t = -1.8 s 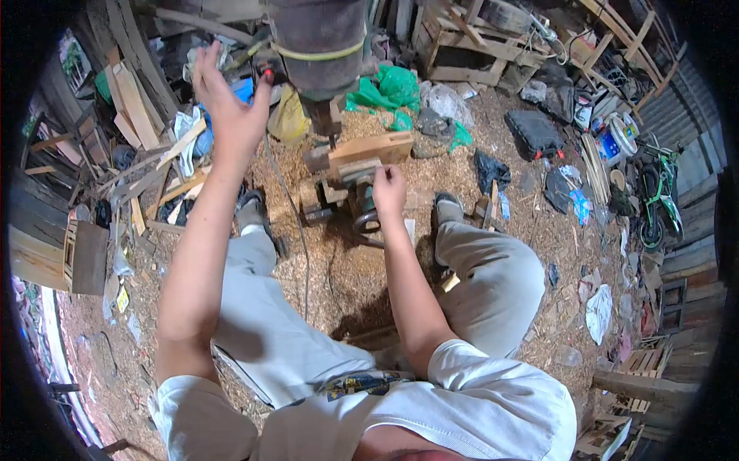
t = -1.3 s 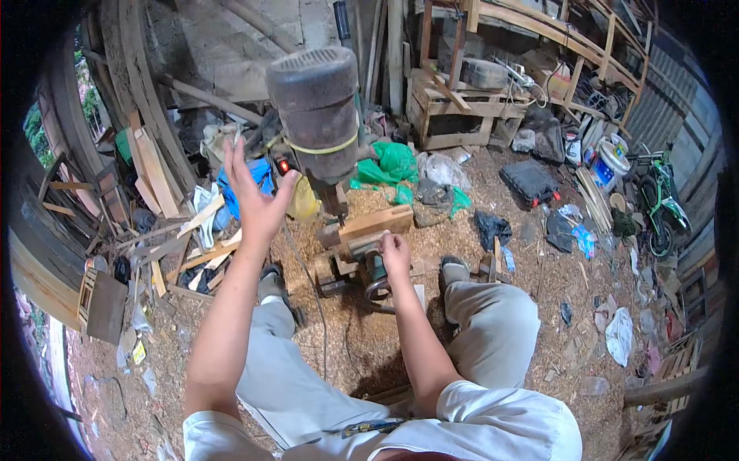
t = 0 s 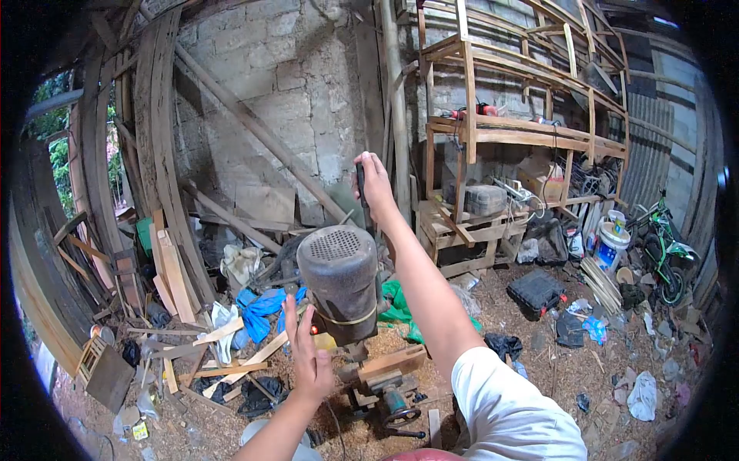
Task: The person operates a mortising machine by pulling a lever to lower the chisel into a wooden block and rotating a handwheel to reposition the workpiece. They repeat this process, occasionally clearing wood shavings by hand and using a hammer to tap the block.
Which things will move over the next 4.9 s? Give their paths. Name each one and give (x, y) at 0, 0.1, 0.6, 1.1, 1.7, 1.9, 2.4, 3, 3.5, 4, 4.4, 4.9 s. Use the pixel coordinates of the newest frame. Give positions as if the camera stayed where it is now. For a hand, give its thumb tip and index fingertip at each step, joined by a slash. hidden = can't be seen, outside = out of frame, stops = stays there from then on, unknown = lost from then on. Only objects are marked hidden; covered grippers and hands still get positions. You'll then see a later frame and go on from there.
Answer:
black mortiser feed lever: (364, 198) (367, 194) (381, 236) (383, 246) (385, 250) (385, 253) (386, 264) (392, 278) (392, 286) (393, 294) (389, 272) (398, 246)
grey mortiser motor head: (339, 280) (339, 281) (340, 281) (339, 282) (339, 282) (340, 282) (342, 288) (345, 292) (345, 295) (345, 297) (344, 290) (349, 280)
left hand: (325, 349)/(309, 305) (322, 348)/(307, 306) (330, 354)/(316, 313) (344, 361)/(339, 322) (353, 373)/(355, 333) (360, 373)/(355, 332) (376, 377)/(358, 333) (319, 362)/(311, 326) unknown
right hand: (365, 153)/(356, 162) (364, 146)/(357, 161) (374, 174)/(373, 193) (379, 181)/(377, 198) (386, 189)/(383, 206) (388, 194)/(385, 210) (396, 202)/(390, 219) (398, 201)/(391, 220) unknown

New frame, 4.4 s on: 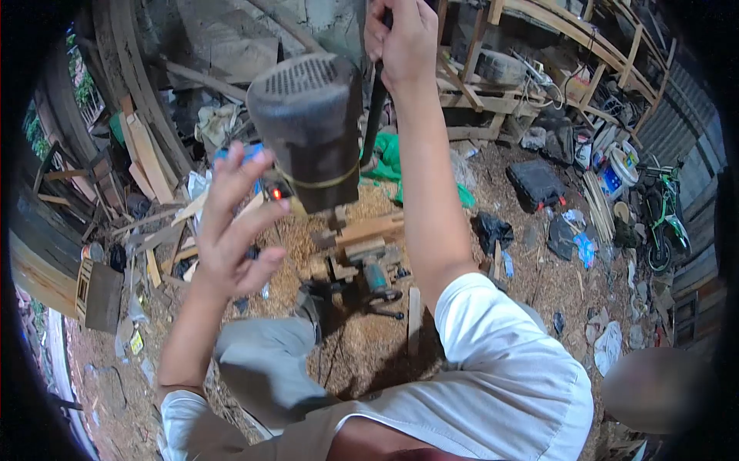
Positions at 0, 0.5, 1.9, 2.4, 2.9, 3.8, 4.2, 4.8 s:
black mortiser feed lever: (378, 92) (389, 108) (405, 85) (379, 263) (335, 140) hidden hidden hidden
grey mortiser motor head: (309, 129) (321, 92) (355, 57) (299, 161) (306, 251) stops
black metal crank handle: (387, 312) (387, 312) (387, 312) (387, 312) (387, 312) (409, 287) (392, 304) (377, 315)
left hand: (282, 258)/(279, 204) (243, 266)/(281, 220) (326, 304)/(346, 212) (200, 392)/(277, 260) (160, 353)/(246, 251) (216, 367)/(313, 254) (215, 365)/(297, 256) (211, 376)/(299, 275)
right hand: outside/(382, 14) (418, 6)/(396, 29) (398, 2)/(389, 26) (383, 119)/(381, 103) (363, 113)/(364, 117) (417, 281)/(417, 285) (407, 287)/(400, 289) (386, 319)/(395, 316)

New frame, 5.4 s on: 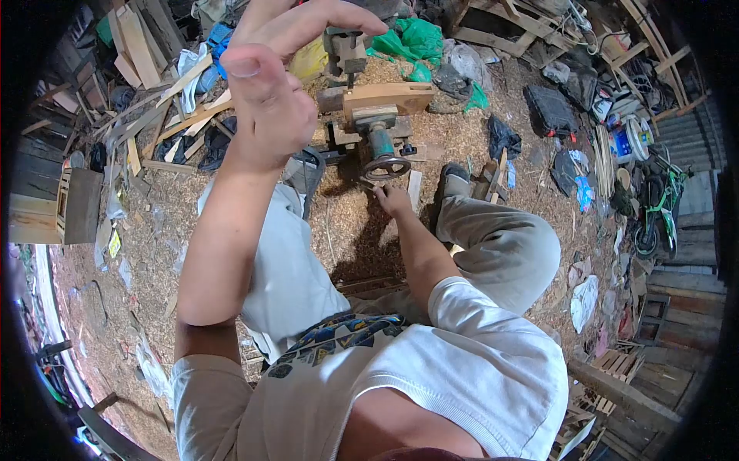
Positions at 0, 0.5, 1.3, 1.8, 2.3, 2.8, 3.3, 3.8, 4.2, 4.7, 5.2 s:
grey mortiser motor head: (358, 7) (358, 7) (358, 7) (358, 7) (358, 7) (358, 7) (358, 7) (358, 7) (358, 7) outside outside
black metal crank handle: (373, 186) (373, 186) (373, 186) (374, 187) (385, 192) stops
left hand: (182, 115)/(374, 30) (231, 84)/(399, 37) (222, 97)/(385, 31) (234, 104)/(385, 26) (226, 52)/(362, 23) (333, 7)/(402, 23) outside/(409, 13) outside/(407, 2) outside/(431, 3) outside/(434, 4) outside/(447, 13)
right hand: (374, 188)/(384, 188) (372, 187)/(385, 191) (372, 187)/(389, 195) (373, 188)/(388, 197) (403, 177)/(408, 179) (445, 64)/(448, 66) outside unknown

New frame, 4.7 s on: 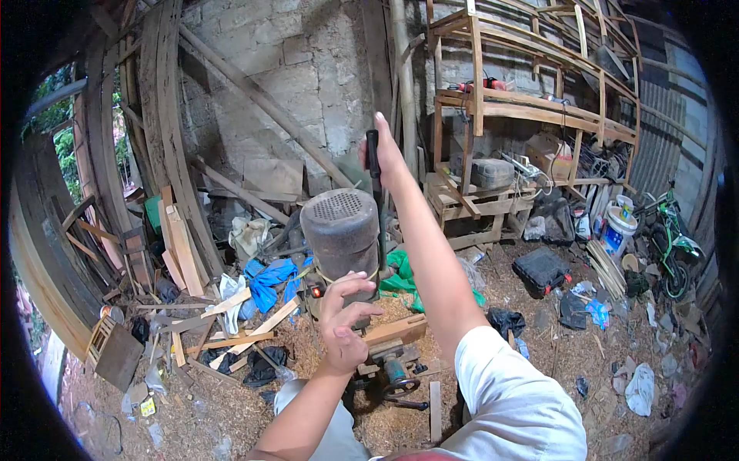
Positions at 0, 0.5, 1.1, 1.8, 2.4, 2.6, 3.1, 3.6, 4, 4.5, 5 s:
black mortiser feed lever: (375, 173) (412, 213) (416, 206) (399, 220) (409, 230) (418, 238) (408, 230) (389, 240) (365, 297) (360, 290) hidden
grey mortiser motor head: (342, 237) (343, 242) (344, 242) (349, 243) (355, 243) (355, 249) (356, 247) (346, 254) (347, 253) (350, 245) (350, 245)
left hand: (339, 328)/(378, 313) (352, 328)/(386, 314) (348, 318)/(381, 308) (321, 312)/(363, 304) (357, 325)/(359, 332) (351, 339)/(362, 344) (351, 332)/(354, 340) (277, 366)/(329, 339) (264, 380)/(324, 346) (272, 378)/(331, 338) (264, 380)/(328, 341)
right hand: (381, 117)/(362, 146) (379, 141)/(374, 162) (396, 153)/(386, 175) (406, 168)/(393, 190) (423, 190)/(404, 209) (430, 201)/(409, 220) (422, 190)/(405, 210) (411, 181)/(396, 198) (401, 259)/(392, 243) (393, 233)/(379, 222) (445, 330)/(440, 322)

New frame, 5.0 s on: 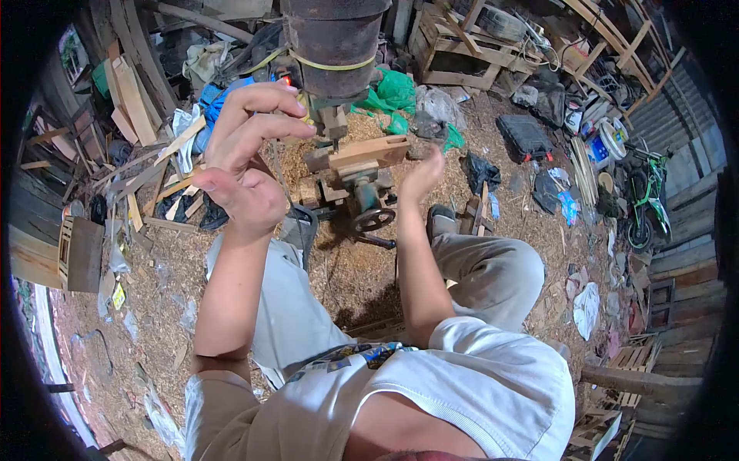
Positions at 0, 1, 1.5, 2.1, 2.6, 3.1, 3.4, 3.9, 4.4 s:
grey mortiser motor head: (333, 40) (333, 40) (333, 40) (333, 40) (333, 40) (333, 40) (329, 30) (332, 16) (341, 8)
left hand: (188, 202)/(305, 127) (189, 218)/(302, 140) (190, 218)/(307, 143) (218, 185)/(326, 132) (258, 130)/(341, 107) (257, 101)/(334, 100) (263, 89)/(336, 93) (332, 66)/(364, 82) (331, 62)/(363, 79)
right hand: (436, 156)/(430, 146) (367, 234)/(381, 233) (369, 236)/(384, 239) (427, 171)/(427, 176) outside outside outside outside outside

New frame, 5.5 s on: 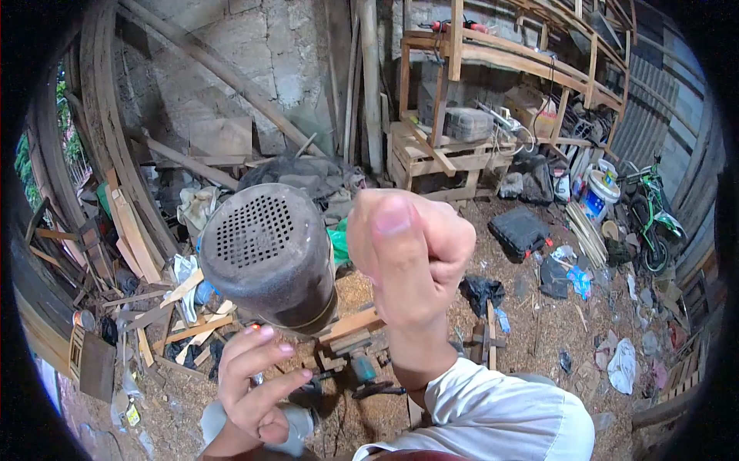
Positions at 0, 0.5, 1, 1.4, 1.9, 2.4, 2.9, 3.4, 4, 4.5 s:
black mortiser feed lever: (381, 254) (293, 428) outside outside (283, 336) hidden hidden hidden (161, 248) (177, 146)
grey mortiser motor head: (270, 258) (251, 273) (263, 271) (279, 241) stops
black metal crank handle: (389, 391) (389, 391) (389, 391) (389, 391) (389, 391) (386, 393) (369, 392) (365, 397) (370, 432) (370, 432)
left hand: (277, 442)/(304, 373) outside/(305, 390) outside/(270, 387) outside/(277, 385) (220, 457)/(282, 378) outside/(267, 391) outside/(263, 391) outside/(269, 395) outside/(274, 397) (220, 450)/(277, 377)
right hand: (384, 197)/(379, 266) (354, 141)/(354, 216) (353, 260)/(379, 198) (340, 270)/(343, 232) (352, 217)/(328, 211) (418, 366)/(418, 366) (375, 391)/(388, 386) (372, 390)/(390, 390) (414, 318)/(417, 323) (321, 130)/(318, 135)

